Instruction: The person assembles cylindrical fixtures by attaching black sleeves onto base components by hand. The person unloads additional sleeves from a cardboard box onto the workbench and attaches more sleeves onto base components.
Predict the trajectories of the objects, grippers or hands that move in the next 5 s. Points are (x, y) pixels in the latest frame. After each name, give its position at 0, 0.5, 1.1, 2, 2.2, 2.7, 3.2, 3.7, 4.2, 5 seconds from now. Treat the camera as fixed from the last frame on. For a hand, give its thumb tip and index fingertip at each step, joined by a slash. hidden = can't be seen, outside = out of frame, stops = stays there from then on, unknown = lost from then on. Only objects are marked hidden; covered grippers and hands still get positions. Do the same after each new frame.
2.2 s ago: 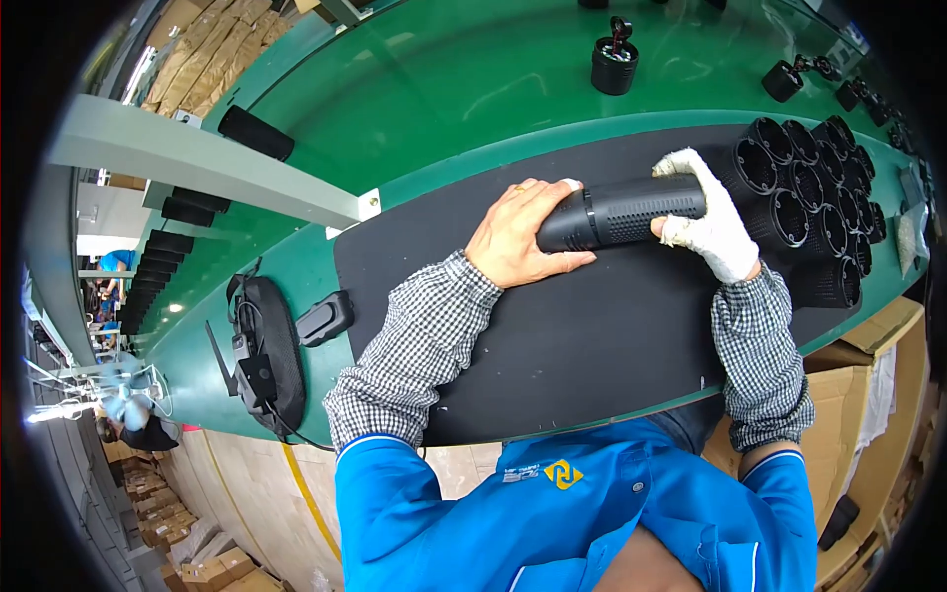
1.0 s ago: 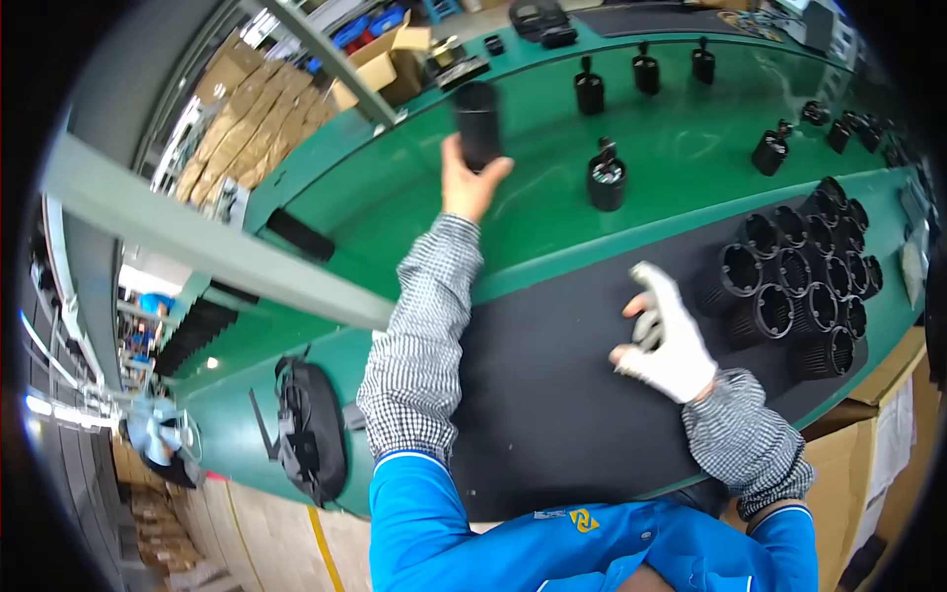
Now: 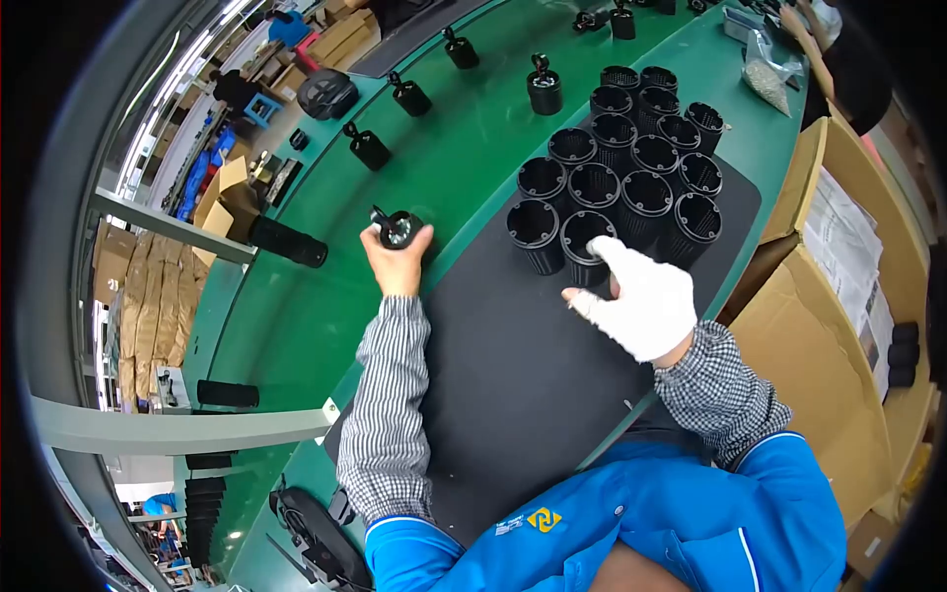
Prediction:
black cylindrical base component: (397, 231) (442, 351) (456, 362) (473, 365) (483, 360) (427, 310) (321, 235) (309, 255) stops
black perforated sleeve: (587, 244) (574, 315) (545, 342) (499, 349) (497, 344) (437, 262) (290, 220) (274, 239) stops
black cylindrical base component: (368, 148) (368, 148) (368, 148) (368, 148) (368, 148) (368, 148) (368, 148) (352, 174) (412, 314) (433, 324)
black perforated sleeve: (534, 234) (534, 234) (534, 234) (534, 234) (534, 234) (534, 234) (534, 234) (534, 234) (533, 249) (486, 281)
left hand: (427, 229)/(384, 225) (478, 366)/(428, 317) (481, 385)/(442, 335) (491, 386)/(457, 341) (494, 379)/(454, 342) (438, 325)/(387, 288) (328, 228)/(291, 249) (345, 147)/(338, 149) (426, 316)/(410, 285) (461, 333)/(409, 313)
right hand: (578, 298)/(598, 246) (536, 354)/(573, 254) (551, 385)/(551, 308) (520, 373)/(492, 318) (503, 369)/(490, 315) (460, 367)/(452, 238) (487, 380)/(449, 320) (491, 377)/(450, 325) (528, 291)/(547, 256) (495, 323)/(495, 248)

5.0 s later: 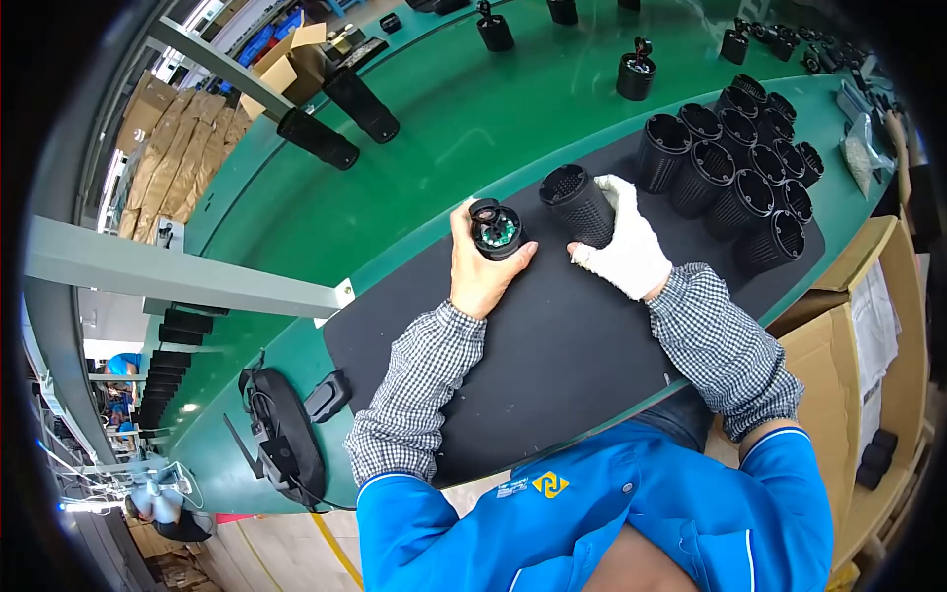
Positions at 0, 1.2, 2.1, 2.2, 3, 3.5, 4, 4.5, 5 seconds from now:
black cylindrical base component: (496, 232) (523, 250) (525, 257) (523, 259) (520, 255) (508, 252) (405, 98) (376, 123) (376, 123)
black perforated sleeve: (577, 206) (583, 236) (579, 243) (579, 245) (557, 235) (541, 234) (388, 69) (348, 94) (348, 94)
black cylindrical base component: (494, 31) (494, 31) (494, 31) (494, 31) (494, 31) (494, 31) (494, 31) (494, 31) (472, 48)
left hand: (536, 247)/(485, 208) (542, 272)/(522, 222) (545, 275)/(525, 227) (544, 278)/(526, 227) (543, 273)/(518, 225) (542, 266)/(504, 213) (433, 92)/(398, 82) (419, 108)/(368, 113) (470, 37)/(465, 31)
right hand: (573, 250)/(599, 178) (588, 269)/(583, 206) (580, 262)/(578, 220) (580, 267)/(580, 222) (558, 233)/(568, 216) (537, 201)/(567, 186) (568, 261)/(567, 205) (570, 246)/(572, 221) (569, 244)/(564, 202)

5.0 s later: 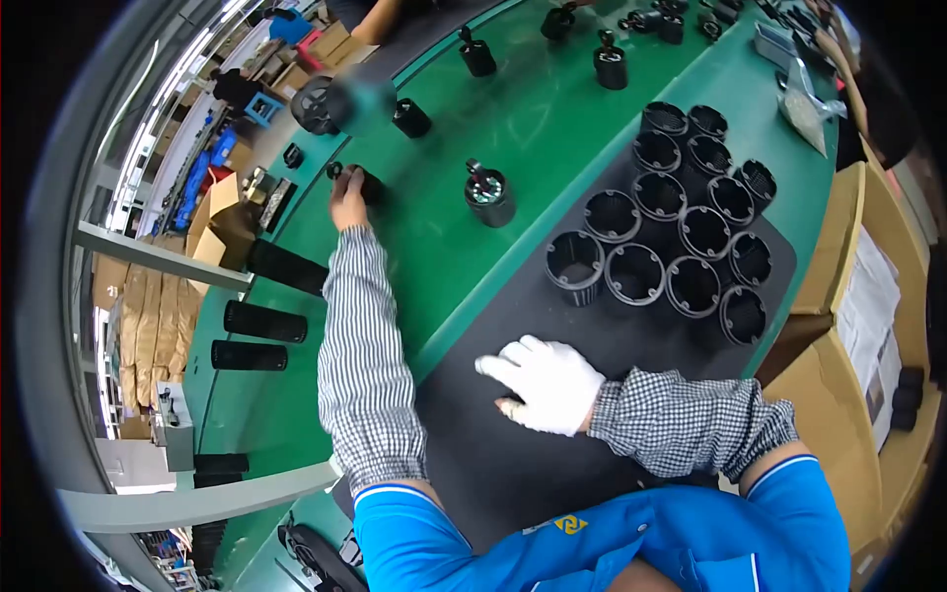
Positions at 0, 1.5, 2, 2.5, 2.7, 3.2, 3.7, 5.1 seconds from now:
black cylindrical base component: (363, 185) (446, 424) (465, 425) (464, 421) (462, 415) (465, 415) (330, 264) (308, 295)
black perforated sleeve: (574, 266) (508, 400) (507, 402) (495, 402) (489, 401) (489, 400) (290, 245) (269, 283)
black cylindrical base component: (490, 197) (490, 197) (490, 197) (490, 197) (490, 197) (490, 197) (490, 197) (459, 401)
black perforated sleeve: (633, 275) (633, 275) (633, 275) (633, 275) (633, 275) (633, 275) (633, 275) (518, 331)
left hand: (356, 174)/(352, 165) (480, 415)/(441, 379) (491, 417)/(460, 381) (491, 412)/(452, 384) (492, 408)/(447, 383) (496, 403)/(448, 368) (326, 238)/(296, 256) (505, 404)/(444, 367)
right hand: (505, 403)/(488, 363) (526, 418)/(518, 358) (516, 394)/(517, 355) (493, 379)/(514, 352) (478, 361)/(501, 345) (472, 351)/(495, 325) (480, 390)/(466, 329) (528, 367)/(535, 282)

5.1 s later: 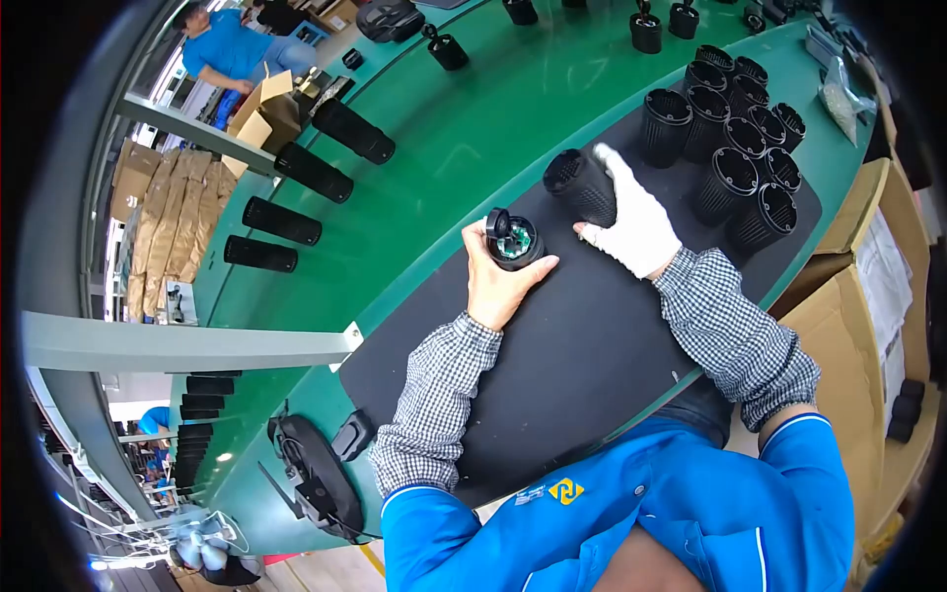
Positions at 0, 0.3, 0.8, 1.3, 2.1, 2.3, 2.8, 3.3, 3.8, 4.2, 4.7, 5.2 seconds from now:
black cylindrical base component: (513, 241) (492, 248) (508, 257) (519, 265) (522, 258) (451, 151) (382, 135) stops
black perforated sleeve: (579, 186) (581, 205) (579, 226) (548, 240) (537, 237) (460, 104) (350, 110) stops
black cylindrical base component: (447, 52) (447, 52) (447, 52) (447, 52) (447, 52) (447, 52) (447, 52) (433, 63) (523, 130) (531, 236) (501, 235) (510, 246)
black perforated sleeve: (664, 124) (664, 124) (664, 124) (664, 124) (664, 124) (664, 124) (664, 124) (664, 124) (664, 124) (619, 153) (554, 180) (578, 213)
left hand: (553, 263)/(498, 219) (521, 265)/(486, 227) (538, 276)/(497, 221) (546, 283)/(516, 231) (547, 273)/(512, 218) (481, 165)/(429, 130) (415, 129)/(364, 137) (420, 55)/(385, 60) (465, 135)/(464, 130) (551, 267)/(487, 202) (533, 251)/(488, 208) (531, 267)/(509, 214)
right hand: (583, 225)/(600, 145) (587, 250)/(592, 168) (594, 263)/(592, 196) (578, 256)/(561, 204) (536, 200)/(538, 168) (567, 211)/(574, 157) (560, 226)/(559, 197) (560, 229)/(555, 202) (612, 155)/(660, 100) (605, 177)/(635, 149) (559, 218)/(569, 148) (586, 231)/(582, 185)

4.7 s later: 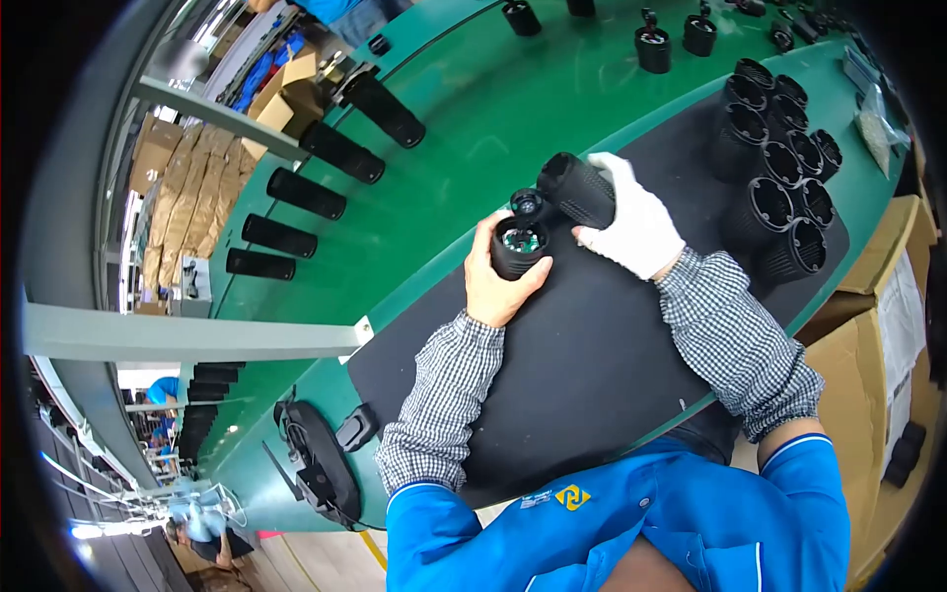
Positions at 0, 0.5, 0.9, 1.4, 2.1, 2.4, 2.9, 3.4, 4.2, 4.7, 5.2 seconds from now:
black cylindrical base component: (518, 247) (531, 257) (540, 262) (550, 266) (463, 110) (423, 106) (413, 122) stops
black perforated sleeve: (577, 191) (600, 231) (591, 234) (591, 242) (476, 64) (394, 80) (379, 96) stops
black cylindrical base component: (653, 49) (653, 49) (653, 49) (653, 49) (653, 49) (653, 49) (653, 49) (593, 132) (522, 232) (538, 240) (555, 247)
black perforated sleeve: (759, 212) (759, 212) (759, 212) (759, 212) (759, 212) (759, 212) (759, 212) (759, 212) (634, 199) (608, 207) (602, 215)
left hand: (550, 264)/(507, 215) (546, 280)/(528, 223) (560, 280)/(537, 226) (563, 282)/(540, 236) (498, 114)/(454, 87) (440, 96)/(400, 94) (640, 21)/outside (557, 93)/(560, 85) (553, 245)/(512, 206) (569, 265)/(533, 208) (577, 270)/(547, 210)
right hand: (580, 232)/(595, 159) (606, 251)/(607, 201) (594, 235)/(598, 204) (589, 224)/(604, 209) (588, 219)/(606, 142) (590, 234)/(589, 168) (598, 252)/(591, 205) (691, 264)/(731, 198) (618, 240)/(646, 165) (621, 214)/(614, 172) (618, 208)/(607, 177)

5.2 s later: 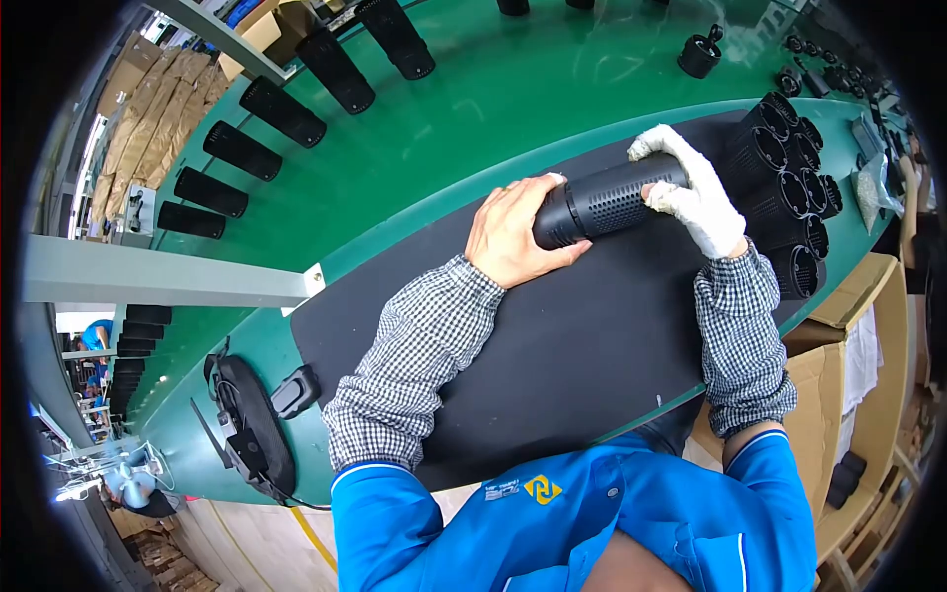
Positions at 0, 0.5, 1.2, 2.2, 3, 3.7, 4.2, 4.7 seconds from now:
black cylindrical base component: (555, 218) (558, 219) (453, 37) (437, 53) stops
black perforated sleeve: (624, 194) (613, 196) (439, 6) (418, 13) stops
left hand: (576, 246)/(559, 177) (580, 241)/(556, 179) (475, 33)/(418, 21) (746, 436)/(727, 456) (616, 477)/(587, 482) (486, 588)/outside outside (606, 585)/outside
right hand: (644, 191)/(638, 158) (606, 181)/(630, 153) (601, 203)/(616, 145) (608, 193)/(618, 133) (624, 189)/(625, 125) (620, 191)/(618, 122) (625, 190)/(623, 124) (629, 196)/(621, 131)

